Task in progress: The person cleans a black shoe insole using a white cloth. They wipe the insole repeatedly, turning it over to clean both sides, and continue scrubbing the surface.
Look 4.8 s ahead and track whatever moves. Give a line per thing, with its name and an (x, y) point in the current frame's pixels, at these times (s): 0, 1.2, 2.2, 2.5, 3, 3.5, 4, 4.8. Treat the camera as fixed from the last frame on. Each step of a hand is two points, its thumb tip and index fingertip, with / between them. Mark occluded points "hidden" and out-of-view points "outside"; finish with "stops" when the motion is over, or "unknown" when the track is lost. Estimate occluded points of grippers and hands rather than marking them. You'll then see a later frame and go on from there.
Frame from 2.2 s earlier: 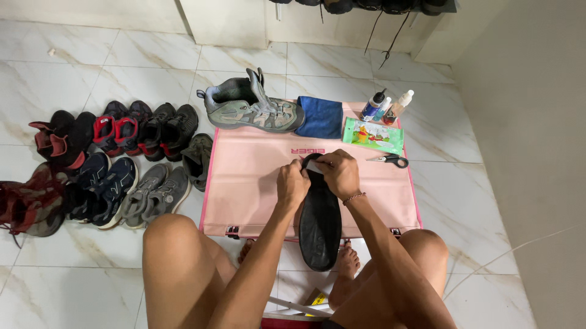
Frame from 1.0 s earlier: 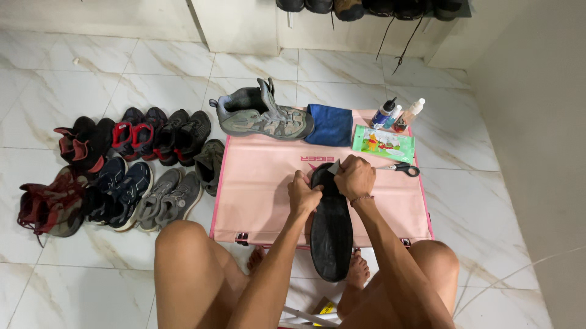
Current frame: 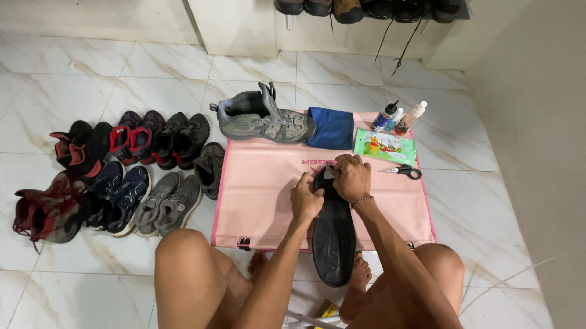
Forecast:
black shoe insole: (332, 227) (331, 227) (330, 226) (328, 226) (320, 215) stops
small white cloth: (330, 173) (324, 178) (323, 178) (330, 166) (326, 175) (310, 168) (317, 166) (322, 166)
left hand: (319, 189)/(313, 182) (321, 191)/(313, 184) (322, 192)/(313, 184) (321, 191)/(313, 183) (311, 178)/(302, 169) (311, 178)/(306, 168) stops
right hand: (335, 172)/(336, 170) (325, 175)/(328, 173) (324, 170)/(328, 170) (336, 164)/(339, 165) (329, 172)/(331, 170) (311, 161)/(315, 163) (319, 162)/(324, 161) (323, 165)/(328, 165)

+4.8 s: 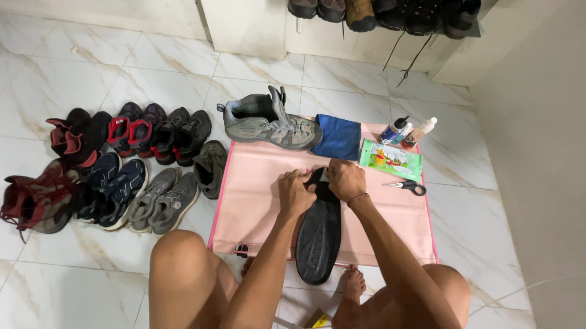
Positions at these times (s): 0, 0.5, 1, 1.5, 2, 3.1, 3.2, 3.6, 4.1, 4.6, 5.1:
small white cloth: (326, 175) (331, 175) (318, 175) (323, 173) (328, 176) (329, 187) (334, 191) (334, 191) (332, 177) (353, 214) (357, 219)
left hand: (314, 187)/(312, 175) (316, 187)/(314, 178) (317, 186)/(314, 181) (316, 186)/(313, 180) (318, 186)/(316, 176) (318, 187)/(315, 175) (318, 187)/(316, 173) (317, 186)/(316, 177) (316, 186)/(315, 173) (304, 179)/(304, 167) (301, 186)/(304, 172)
right hand: (327, 174)/(332, 174) (336, 172)/(339, 171) (321, 172)/(325, 171) (327, 170)/(330, 171) (330, 177)/(335, 177) (334, 174)/(335, 173) (335, 177)/(335, 176) (331, 175)/(332, 174) (338, 177)/(342, 179) (356, 204)/(359, 206) (362, 210)/(365, 210)

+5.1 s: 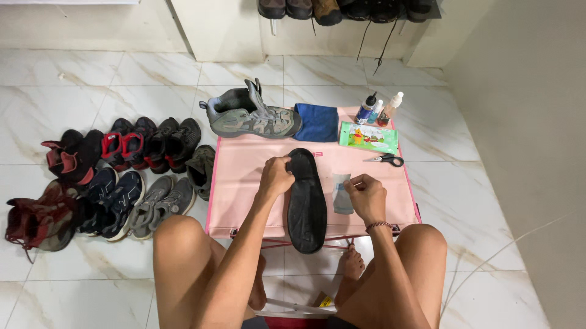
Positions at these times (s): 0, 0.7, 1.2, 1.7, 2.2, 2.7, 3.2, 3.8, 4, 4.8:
small white cloth: (342, 194) (350, 188) (329, 173) (298, 171) (300, 177) (304, 180) (307, 173) (309, 171) (310, 192) (310, 200)
left hand: (289, 172)/(291, 159) (289, 190)/(285, 181) (294, 188)/(296, 186) (296, 192)/(296, 192) (298, 189)/(297, 189) stops
right hand: (345, 185)/(349, 185) (356, 189)/(352, 187) (326, 178)/(327, 174) (298, 178)/(297, 179) (301, 185)/(300, 185) (306, 190)/(304, 188) (307, 184)/(310, 185) (306, 179)/(313, 183) (311, 203)/(316, 200) (315, 214)/(312, 213)

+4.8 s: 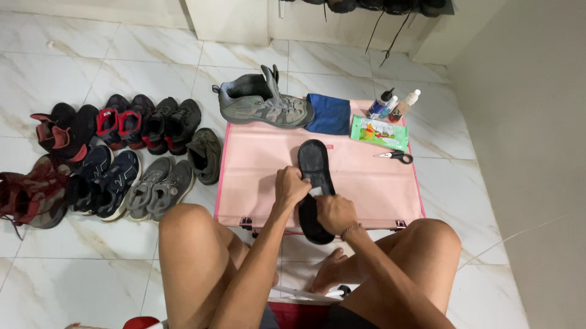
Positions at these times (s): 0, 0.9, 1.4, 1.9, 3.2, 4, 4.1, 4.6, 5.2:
small white cloth: (316, 192) (317, 156) (322, 179) (318, 177) (316, 179) (303, 198) (306, 185) (303, 193) (308, 175)
left hand: (308, 182)/(303, 183) (307, 196)/(309, 153) (308, 190)/(308, 155) (312, 158)/(299, 157) (305, 171)/(299, 160) (302, 162)/(300, 158) (296, 164)/(303, 158) (288, 173)/(300, 162) (291, 172)/(302, 162)
right hand: (320, 206)/(317, 205) (319, 163)/(322, 167) (323, 186)/(327, 183) (322, 191)/(322, 191) (316, 195)/(320, 184) (307, 216)/(304, 204) (310, 196)/(317, 199) (303, 208)/(300, 199) (317, 186)/(314, 186)

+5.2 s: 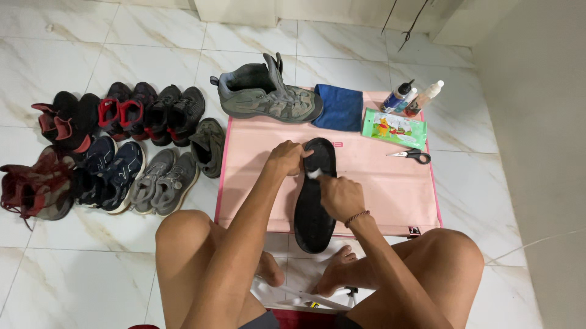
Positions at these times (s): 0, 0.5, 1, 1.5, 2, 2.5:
small white cloth: (315, 175) (306, 199) (306, 190) (311, 179) (311, 172) (316, 166)
right hand: (325, 187)/(322, 186) (305, 221)/(303, 203) (304, 209)/(305, 197) (306, 197)/(309, 183) (310, 186)/(310, 182) (317, 180)/(313, 171)

